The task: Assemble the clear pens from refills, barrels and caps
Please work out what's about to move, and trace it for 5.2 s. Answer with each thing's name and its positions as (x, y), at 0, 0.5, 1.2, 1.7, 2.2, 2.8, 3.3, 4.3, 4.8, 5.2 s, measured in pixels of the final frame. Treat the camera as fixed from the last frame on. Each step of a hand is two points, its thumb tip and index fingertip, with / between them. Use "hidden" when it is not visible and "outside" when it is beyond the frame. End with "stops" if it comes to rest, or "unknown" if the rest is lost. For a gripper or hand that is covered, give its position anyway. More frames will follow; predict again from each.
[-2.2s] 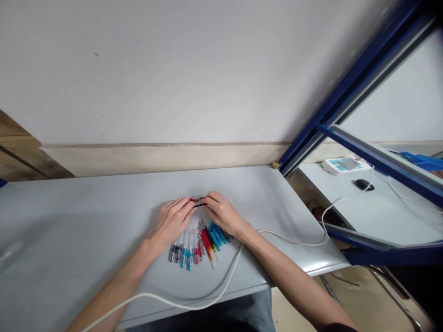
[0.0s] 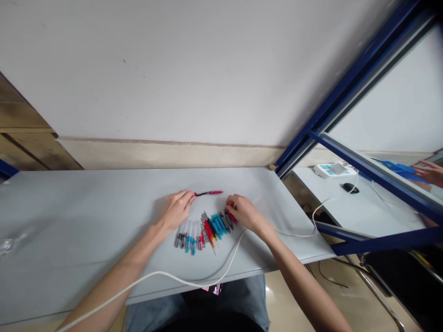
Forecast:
black ink refill: (201, 194) (203, 193) (238, 201) (232, 200) (214, 214) (215, 210) (213, 224) stops
clear barrel with pink cap: hidden (191, 199) (188, 200) (189, 200) (189, 200) (188, 199) (178, 214) (175, 234) stops
left hand: (194, 196)/(195, 201) (196, 198)/(198, 201) (194, 196)/(192, 198) (194, 197)/(192, 199) (194, 198)/(192, 199) (193, 198)/(191, 198) (186, 195)/(183, 198) (203, 189)/(205, 185) (195, 197)/(203, 199) (194, 196)/(201, 199)
right hand: (230, 207)/(228, 209) (215, 193)/(209, 188) (230, 185)/(235, 192) (224, 183)/(229, 192) (211, 195)/(214, 203) (210, 195)/(213, 201) (204, 204)/(212, 210) (212, 187)/(211, 189) (218, 190)/(216, 194) (210, 193)/(207, 193)

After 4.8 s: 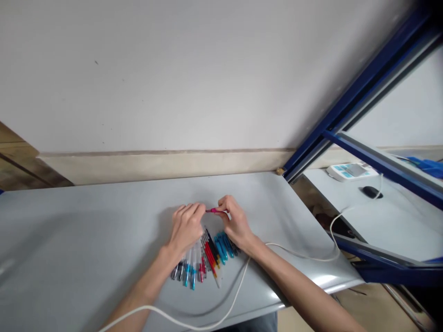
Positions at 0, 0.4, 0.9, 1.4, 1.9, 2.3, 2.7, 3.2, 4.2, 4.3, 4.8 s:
pink pen grip section: (217, 210) (214, 211) (209, 214) (217, 207) (222, 209) (225, 210) (229, 211) (224, 225) (212, 259) (212, 260) (236, 202)
black ink refill: (208, 211) (206, 213) (201, 214) (208, 209) (207, 209) (206, 210) (194, 201) (196, 203) stops
left hand: (193, 216)/(203, 218) (192, 215)/(201, 217) (190, 215)/(200, 215) (200, 212)/(197, 214) (197, 212)/(201, 213) (191, 212)/(197, 215) (175, 209)/(185, 209) (178, 211)/(188, 210) (179, 211)/(189, 210) (178, 211)/(189, 210) (182, 210)/(191, 210)
right hand: (219, 209)/(217, 213) (210, 213)/(206, 212) (208, 216)/(205, 216) (224, 210)/(213, 211) (214, 211)/(209, 211) (215, 210)/(211, 212) (220, 206)/(222, 214) (204, 237)/(202, 241) (205, 275)/(206, 281) (205, 277)/(206, 282) (231, 208)/(227, 207)

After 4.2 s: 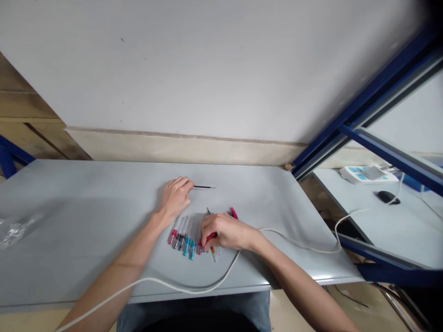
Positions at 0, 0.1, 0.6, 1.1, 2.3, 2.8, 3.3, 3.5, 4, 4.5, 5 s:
pink pen grip section: (212, 236) (211, 237) (238, 188) (238, 212) hidden hidden hidden hidden (238, 213) stops
black ink refill: (202, 186) (203, 186) (204, 186) (210, 185) (217, 213) (216, 229) stops
clear barrel with pink cap: hidden hidden hidden hidden (192, 193) (180, 191) (166, 232) stops
left hand: (184, 191)/(194, 191) (184, 191)/(194, 191) (188, 189)/(195, 191) (199, 189)/(203, 191) (198, 188)/(198, 191) (188, 188)/(187, 191) (178, 208)/(175, 213) (178, 206)/(177, 210) (182, 180)/(183, 184) (180, 181)/(180, 186) (180, 183)/(180, 187)
right hand: (204, 248)/(204, 252) (204, 249)/(204, 253) (234, 193)/(231, 193) (237, 201)/(235, 203) (217, 197)/(216, 202) (216, 206)/(215, 209) (215, 203)/(217, 210) (210, 209)/(210, 212) (195, 209)/(201, 214) stops

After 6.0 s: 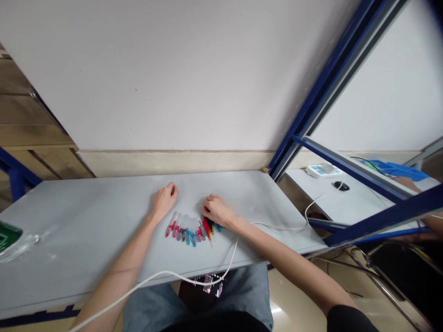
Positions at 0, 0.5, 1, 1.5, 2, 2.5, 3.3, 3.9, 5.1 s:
left hand: (175, 189)/(176, 192) (174, 188)/(175, 191) (178, 192)/(179, 194) (181, 193)/(182, 196) (183, 194)/(182, 197) (184, 196)/(184, 198) (184, 196)/(183, 199) (181, 195)/(180, 200) (175, 215)/(167, 221)
right hand: (204, 208)/(206, 211) (205, 207)/(209, 210) (212, 190)/(212, 194) (216, 193)/(215, 197) (215, 195)/(214, 200) (215, 197)/(214, 202) (215, 197)/(215, 202) (216, 197)/(216, 202) (209, 204)/(210, 208)

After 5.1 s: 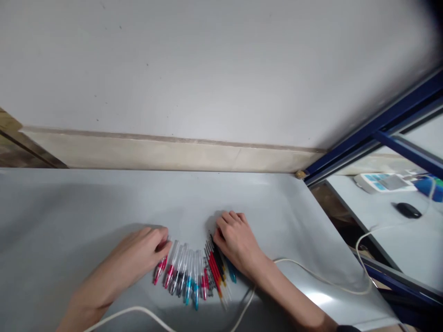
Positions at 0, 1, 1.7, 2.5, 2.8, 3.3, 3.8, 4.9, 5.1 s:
black ink refill: (218, 257) (228, 210) (219, 216) (213, 224) (207, 227) (206, 229) (204, 230) (203, 223) (202, 223)
clear barrel with pink cap: (160, 268) (184, 226) (184, 228) (186, 232) (186, 236) (192, 234) hidden (197, 226) (197, 227)
left hand: (169, 243)/(157, 252) (188, 220)/(189, 221) (190, 226)/(196, 222) (194, 228)/(199, 222) (195, 230)/(202, 225) (196, 233)/(206, 226) (201, 234)/(194, 237) (191, 229)/(200, 226) (190, 229)/(199, 226)
right hand: (220, 228)/(221, 235) (239, 202)/(235, 203) (234, 211)/(229, 210) (227, 219)/(222, 217) (218, 227)/(215, 225) (216, 229)/(214, 232) (216, 231)/(214, 237) (238, 298)/(219, 251) (223, 307)/(205, 266)

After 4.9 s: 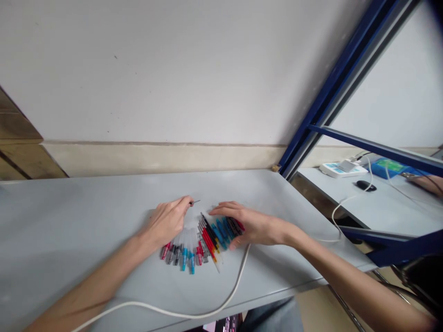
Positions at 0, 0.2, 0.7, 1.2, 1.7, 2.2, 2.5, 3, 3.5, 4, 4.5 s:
clear barrel with pink cap: (189, 204) (189, 204) (188, 205) hidden hidden hidden hidden (151, 219) (154, 217) stops
left hand: (184, 208)/(192, 207) (183, 208)/(192, 207) (183, 207)/(190, 208) (187, 206)/(188, 211) (187, 206)/(188, 211) (193, 205)/(189, 213) (192, 207)/(196, 206) (194, 209)/(198, 212) (196, 210)/(200, 214) (196, 211)/(201, 213) (196, 209)/(203, 211)
right hand: (228, 251)/(208, 215) (215, 259)/(197, 227) (200, 239)/(200, 234) (197, 239)/(197, 235) (202, 199)/(203, 199) (212, 192)/(213, 189) (207, 199)/(210, 196) (208, 199)/(211, 196) (206, 202)/(206, 203) (206, 205)/(204, 205) (205, 206)/(205, 207)

